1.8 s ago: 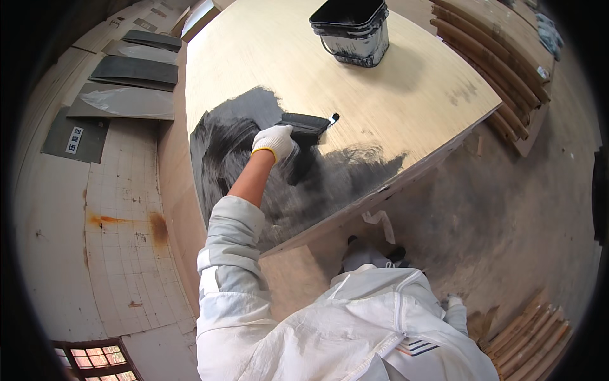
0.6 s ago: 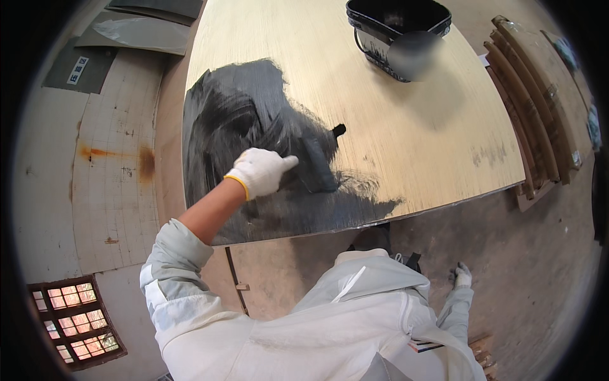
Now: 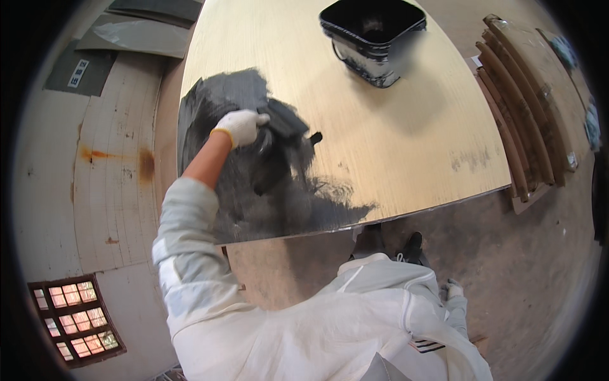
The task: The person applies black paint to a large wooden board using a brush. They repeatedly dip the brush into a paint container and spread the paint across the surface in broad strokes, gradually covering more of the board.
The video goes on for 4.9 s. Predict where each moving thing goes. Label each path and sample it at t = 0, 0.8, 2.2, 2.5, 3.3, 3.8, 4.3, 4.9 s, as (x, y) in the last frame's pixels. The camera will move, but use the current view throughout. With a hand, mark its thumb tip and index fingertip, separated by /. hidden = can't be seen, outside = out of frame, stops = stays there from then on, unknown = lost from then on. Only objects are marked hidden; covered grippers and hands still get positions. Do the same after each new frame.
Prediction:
black plastic paint scraper: (283, 118) (279, 114) (313, 186) (322, 158) (296, 172) (316, 204) (310, 162) (258, 142)
left hand: (255, 128)/(265, 120) (249, 116)/(264, 110) (284, 207)/(292, 192) (290, 176)/(301, 161) (266, 191)/(274, 176) (292, 223)/(295, 211) (290, 183)/(289, 173) (244, 158)/(245, 156)
right hand: (446, 283)/(449, 275) (439, 298)/(441, 292) (457, 268)/(458, 260) (459, 266)/(460, 259) (450, 268)/(451, 261) (459, 259)/(460, 251) (462, 260)/(463, 252) (458, 255)/(458, 246)

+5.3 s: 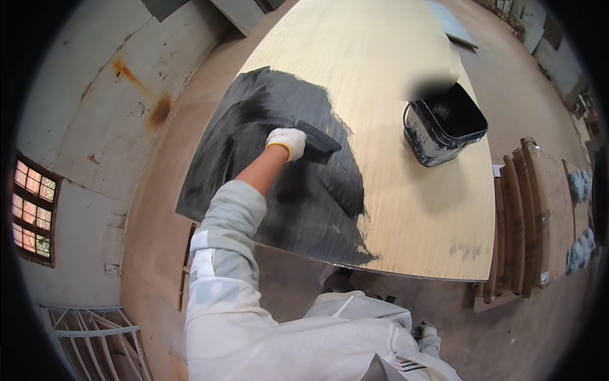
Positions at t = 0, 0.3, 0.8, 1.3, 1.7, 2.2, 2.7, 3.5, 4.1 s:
black plastic paint scraper: (316, 139) (312, 127) (327, 127) (325, 132) (260, 117) (336, 192) (269, 220) (319, 239) (279, 237)
left hand: (297, 146)/(296, 144) (294, 131)/(293, 130) (311, 138)/(310, 138) (306, 145)/(310, 140) (244, 121)/(247, 118) (310, 213)/(324, 196) (261, 236)/(257, 228) (307, 255)/(301, 250) (267, 250)/(265, 243)
right hand: (419, 325)/(422, 319) (418, 333)/(421, 327) (407, 338)/(409, 334) (401, 343)/(404, 339) (417, 330)/(420, 325) (411, 340)/(412, 335) (455, 312)/(456, 305) (443, 319)/(443, 311) (446, 325)/(444, 320)

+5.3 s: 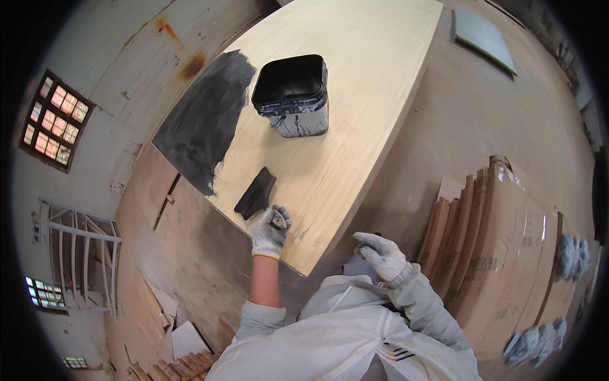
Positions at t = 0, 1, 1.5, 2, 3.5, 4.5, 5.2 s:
black plastic paint scraper: (256, 194) (299, 62) (296, 58) (333, 43) (388, 9) (250, 147) (277, 91)
square black paint bucket: (292, 96) (290, 100) (304, 85) (344, 39) (385, 14) stops
left hand: (270, 208)/(274, 206) (283, 121)/(286, 124) (297, 107)/(300, 106) (339, 51)/(338, 51) (379, 48)/(376, 53) (336, 192)/(327, 195) (335, 197)/(329, 198)
right hand: (363, 249)/(356, 236) (355, 56)/(340, 37) (357, 36)/(342, 24) (373, 20)/(366, 20) (402, 1)/(393, 2) (271, 139)/(259, 135) (284, 82)/(278, 81)

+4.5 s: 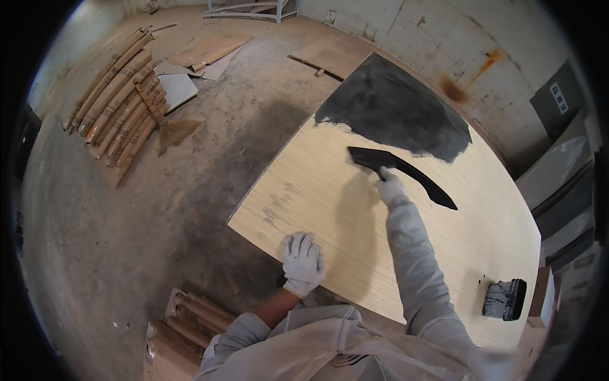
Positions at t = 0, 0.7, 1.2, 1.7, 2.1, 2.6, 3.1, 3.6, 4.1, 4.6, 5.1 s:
black plastic paint scraper: (372, 159) (435, 186) (372, 199) (390, 241) (367, 166) (327, 223) (365, 187) (404, 171) (417, 169) (421, 220) (411, 216)
left hand: (319, 255)/(316, 246) (313, 254)/(312, 248) (294, 249)/(286, 241) (254, 258)/(236, 244) (268, 237)/(245, 221) (235, 251)/(230, 228) (246, 333)/(244, 331) (234, 325)/(235, 322) (244, 331)/(244, 328) (243, 329)/(245, 327) (211, 316)/(214, 313)
right hand: (378, 183)/(383, 170) (439, 195)/(440, 188) (374, 227)/(377, 211) (396, 269)/(400, 252) (378, 184)/(380, 168) (353, 242)/(346, 225) (378, 211)/(376, 196) (416, 189)/(416, 178) (424, 187)/(423, 175) (432, 242)/(433, 229) (420, 236)/(423, 223)

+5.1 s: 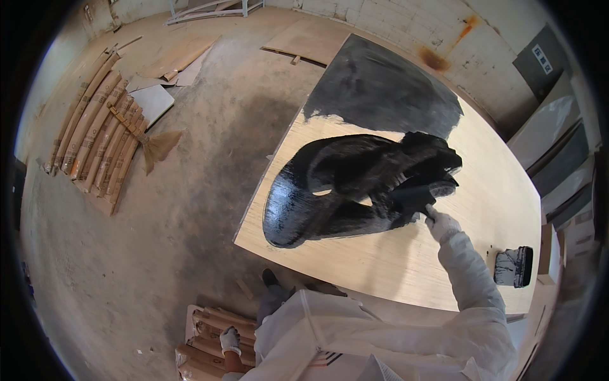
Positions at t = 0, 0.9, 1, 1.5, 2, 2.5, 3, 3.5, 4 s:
black plastic paint scraper: (415, 199) (333, 125) (316, 141) (307, 152) (313, 115) (277, 198) (275, 185) (257, 217) (272, 222)
left hand: (232, 327)/(234, 323) (245, 325)/(248, 323) (247, 329)/(250, 327) (246, 327)/(249, 325) (257, 343)/(257, 341) (261, 330)/(262, 328) (264, 331)/(265, 329) (269, 330)/(270, 327) (276, 332)/(277, 329)
right hand: (427, 219)/(428, 205) (345, 138)/(347, 126) (333, 155)/(332, 144) (341, 160)/(323, 148) (343, 119)/(328, 108) (315, 203)/(298, 193) (308, 194)/(293, 180) (290, 226)/(276, 207) (308, 225)/(293, 211)

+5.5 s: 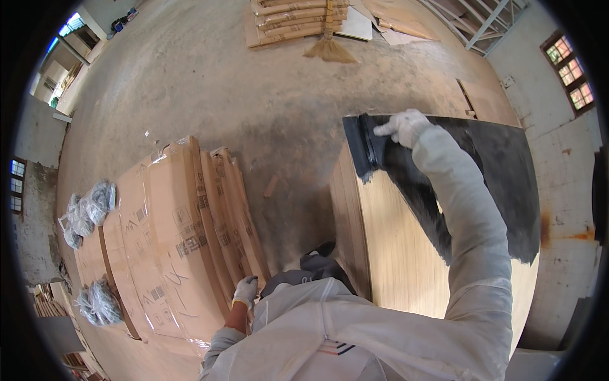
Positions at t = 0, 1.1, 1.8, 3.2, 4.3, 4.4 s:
black plastic paint scraper: (364, 141) (385, 194) (388, 202) (424, 251) (398, 293) (397, 278)
left hand: (255, 279)/(256, 278) (264, 289)/(266, 284) (264, 291)/(265, 286) (279, 293)/(280, 288) (282, 295)/(284, 289) (285, 295)/(287, 288)
right hand: (396, 137)/(380, 130) (410, 190)/(403, 188) (427, 197)/(408, 195) (455, 250)/(439, 245) (434, 295)/(413, 289) (432, 279)/(411, 270)

